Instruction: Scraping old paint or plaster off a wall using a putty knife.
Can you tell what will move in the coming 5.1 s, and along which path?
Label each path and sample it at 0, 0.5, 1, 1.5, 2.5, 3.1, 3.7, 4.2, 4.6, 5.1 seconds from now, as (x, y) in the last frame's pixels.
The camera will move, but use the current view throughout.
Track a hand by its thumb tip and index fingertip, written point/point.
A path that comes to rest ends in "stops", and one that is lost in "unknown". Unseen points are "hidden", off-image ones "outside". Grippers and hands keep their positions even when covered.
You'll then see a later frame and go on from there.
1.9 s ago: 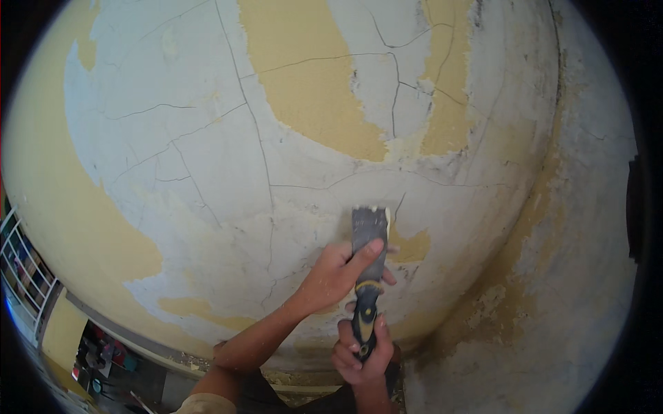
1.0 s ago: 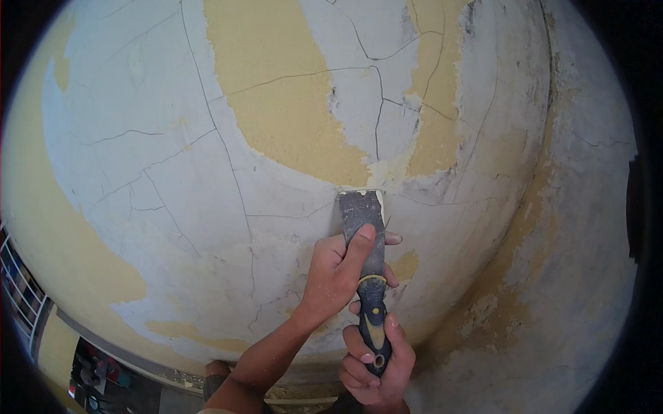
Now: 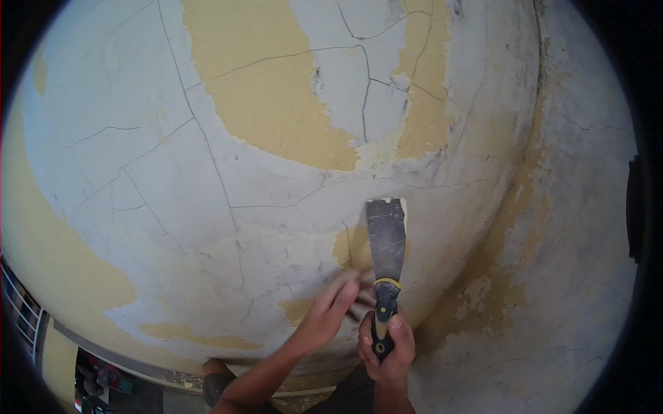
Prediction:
putty knife with black and yellow handle: (387, 273) (395, 250) (394, 232) (372, 339) (347, 328) (334, 321) (343, 311) (351, 318) (358, 311) (358, 317)
left hand: (349, 285)/(367, 284) (311, 397)/(308, 392) (312, 394)/(311, 392) (308, 413)/(310, 411) (334, 305)/(342, 312) (329, 283)/(344, 299) (338, 276)/(353, 291) (345, 275)/(364, 289) (351, 272)/(370, 287) (351, 273)/(368, 290)
right hand: (396, 313)/(370, 296) (389, 300)/(411, 263) (390, 294)/(410, 256) (370, 361)/(385, 347) (351, 356)/(340, 343) (335, 348)/(323, 344) (346, 341)/(331, 334) (362, 348)/(343, 336) (371, 344)/(353, 331) (369, 348)/(351, 336)

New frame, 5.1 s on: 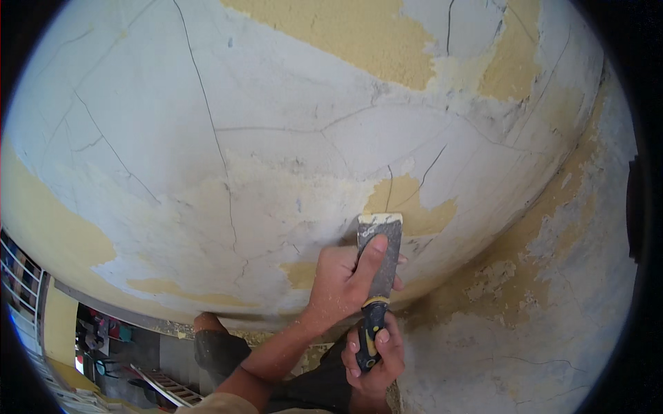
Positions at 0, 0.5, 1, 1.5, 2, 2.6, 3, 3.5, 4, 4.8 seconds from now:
putty knife with black and yellow handle: (378, 293) (378, 281) (382, 281) (372, 288) (385, 287) (385, 282) (388, 270) (377, 279) (390, 276) (363, 292)
left hand: (380, 238)/(395, 260) (379, 236)/(393, 260) (386, 227)/(395, 257) (390, 219)/(395, 248) (394, 224)/(402, 258) (394, 215)/(403, 247) (392, 206)/(399, 237) (395, 206)/(398, 234) (394, 217)/(404, 248) (363, 224)/(378, 259)
right hand: (386, 332)/(365, 312) (383, 329)/(359, 310) (384, 328)/(360, 306) (385, 325)/(360, 307) (390, 326)/(367, 306) (396, 315)/(367, 295) (393, 311)/(365, 293) (393, 312)/(363, 290) (403, 315)/(371, 295) (380, 327)/(352, 304)

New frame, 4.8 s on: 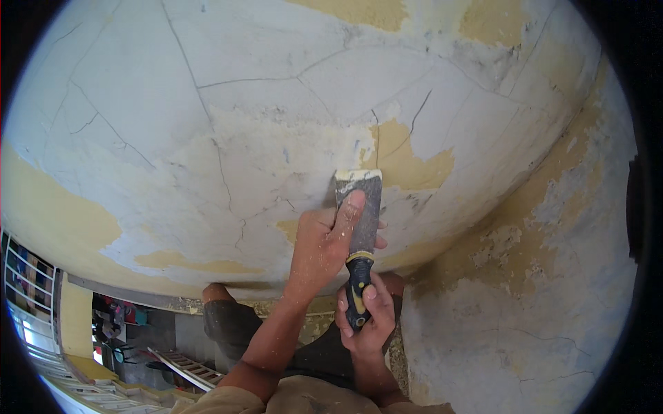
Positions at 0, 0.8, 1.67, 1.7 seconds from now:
putty knife with black and yellow handle: (360, 249) (370, 231) (413, 262) (417, 264)
left hand: (356, 177)/(375, 215) (364, 171)/(377, 206) (302, 318)/(300, 312) (306, 319)/(304, 312)
right hand: (379, 286)/(351, 263) (384, 276)/(356, 257) (393, 282)/(417, 273) (392, 282)/(417, 271)

